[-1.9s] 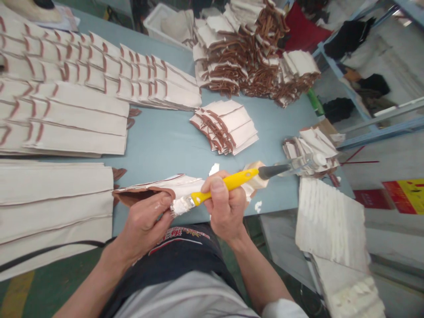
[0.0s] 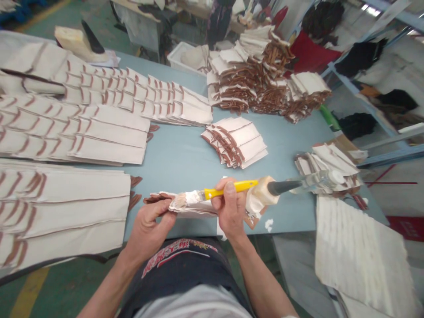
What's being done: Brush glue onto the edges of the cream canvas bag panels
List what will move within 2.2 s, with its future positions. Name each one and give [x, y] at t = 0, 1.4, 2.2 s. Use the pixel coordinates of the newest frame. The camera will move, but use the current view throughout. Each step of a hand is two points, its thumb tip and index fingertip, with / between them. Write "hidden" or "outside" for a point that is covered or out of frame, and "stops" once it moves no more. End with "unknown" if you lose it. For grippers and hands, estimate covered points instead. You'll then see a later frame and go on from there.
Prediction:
yellow-handled glue brush: [215, 193] [221, 181] [244, 184]
cream canvas bag panel with brown trim: [185, 206] [183, 197] [182, 156]
left hand: [174, 207]/[185, 213] [176, 201]/[183, 215] [173, 130]/[172, 141]
right hand: [229, 180]/[214, 191] [228, 163]/[218, 181] [249, 171]/[244, 181]

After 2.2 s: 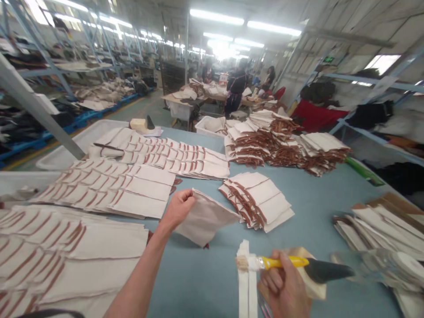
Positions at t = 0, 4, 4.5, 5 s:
yellow-handled glue brush: [273, 263] outside outside [350, 314]
cream canvas bag panel with brown trim: [204, 218] [179, 191] stops
cream canvas bag panel with brown trim: [265, 199] [277, 189] [252, 201] [246, 196]
left hand: [198, 193]/[196, 202] [259, 169]/[258, 170] [236, 191]/[231, 188] [236, 179]/[233, 179]
right hand: [277, 247]/[271, 257] outside [370, 314]/outside [376, 304]/[347, 312]

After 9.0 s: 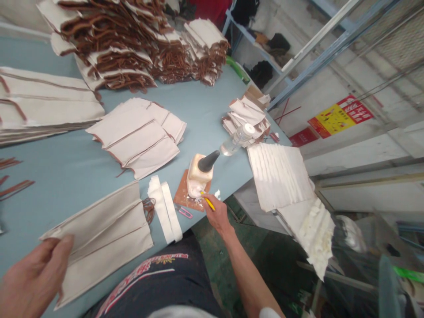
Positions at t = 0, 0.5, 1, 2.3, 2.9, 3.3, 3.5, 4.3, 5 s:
yellow-handled glue brush: [208, 201] [208, 211] hidden [126, 263] [122, 267] [128, 262] [147, 240] [136, 272] [125, 258]
cream canvas bag panel with brown trim: hidden hidden [102, 240] [60, 281] [69, 274] [67, 275] [68, 272] [77, 271] [63, 293]
right hand: [205, 200]/[201, 198] [207, 211]/[199, 207] unknown

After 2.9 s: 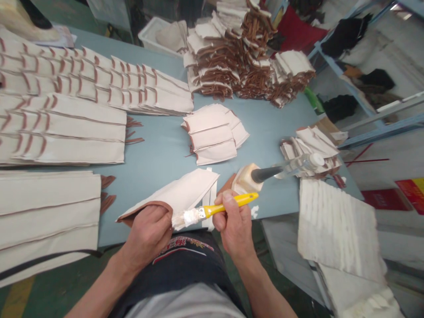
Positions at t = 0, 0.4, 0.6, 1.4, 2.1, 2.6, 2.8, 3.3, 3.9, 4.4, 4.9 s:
yellow-handled glue brush: [215, 209] [216, 210] [227, 203] [224, 218] [231, 202] [238, 212] [216, 210] [221, 216] [216, 154] [228, 197] [212, 230]
cream canvas bag panel with brown trim: [172, 199] [173, 198] [174, 197] [173, 200] [185, 204] [177, 221] [175, 230] [177, 235] [183, 200] [168, 223] [165, 207]
left hand: [164, 217]/[173, 229] [170, 216]/[178, 228] [168, 215]/[176, 228] [166, 220]/[176, 230] [170, 197]/[163, 198] [163, 216]/[153, 213] [166, 222]/[156, 214] [173, 240]/[156, 226] [155, 221]/[158, 220] [151, 231]/[162, 239] [154, 231]/[170, 234]
right hand: [223, 190]/[214, 208] [228, 189]/[220, 204] [233, 188]/[226, 202] [232, 197]/[223, 215] [248, 184]/[231, 198] [246, 209]/[218, 208] [225, 217]/[205, 214] [237, 232]/[215, 221] [217, 149]/[206, 151] [242, 183]/[222, 191] [228, 207]/[211, 226]

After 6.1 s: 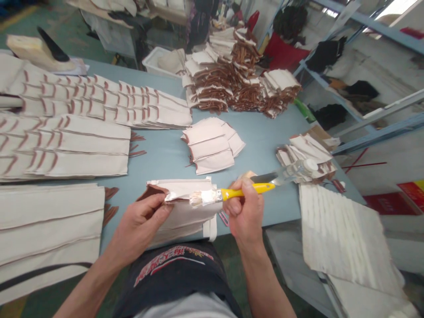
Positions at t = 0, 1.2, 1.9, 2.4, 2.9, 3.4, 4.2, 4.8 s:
yellow-handled glue brush: [232, 193] [229, 223] [216, 174] [227, 200] [214, 219] [214, 203] [208, 218] [208, 175]
cream canvas bag panel with brown trim: [184, 208] [185, 224] [184, 216] [176, 226] [167, 212] [178, 224] [177, 234] [185, 210]
left hand: [174, 204]/[179, 209] [186, 221]/[177, 215] [167, 220]/[172, 224] [161, 227]/[163, 243] [165, 227]/[161, 244] [170, 216]/[168, 229] [177, 222]/[168, 224] [162, 203]/[170, 216]
right hand: [242, 175]/[234, 190] [223, 222]/[208, 223] [214, 174]/[205, 172] [230, 189]/[216, 197] [218, 208]/[203, 221] [229, 189]/[213, 204] [210, 221]/[199, 222] [205, 172]/[197, 172]

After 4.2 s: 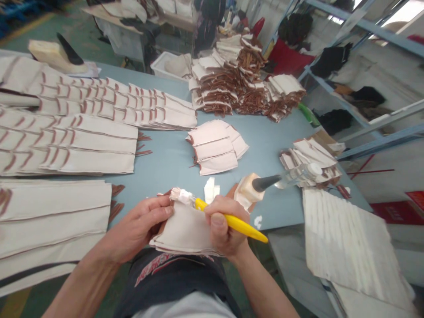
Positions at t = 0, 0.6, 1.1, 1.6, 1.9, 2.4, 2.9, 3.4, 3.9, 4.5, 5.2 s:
yellow-handled glue brush: [215, 214] [215, 174] [227, 178] [219, 223] [222, 219] [233, 194] [236, 198] [225, 197] [226, 225] [239, 217] [234, 214]
cream canvas bag panel with brown trim: [185, 228] [193, 207] [182, 207] [171, 212] [175, 209] [192, 203] [196, 211] [190, 212] [189, 219] [172, 200] [175, 205]
left hand: [186, 217]/[176, 219] [171, 199]/[177, 212] [175, 220]/[181, 229] [169, 221]/[174, 232] [171, 217]/[176, 228] [180, 200]/[185, 204] [183, 203]/[186, 209] [179, 205]/[184, 210] [178, 215]/[183, 210] [164, 225]/[167, 244] [167, 229]/[170, 246]
right hand: [218, 216]/[206, 218] [212, 171]/[204, 171] [225, 172]/[214, 175] [222, 213]/[208, 223] [221, 213]/[207, 220] [244, 183]/[227, 196] [232, 195]/[217, 198] [227, 198]/[214, 200] [218, 229]/[208, 227] [246, 202]/[229, 216] [231, 206]/[219, 217]

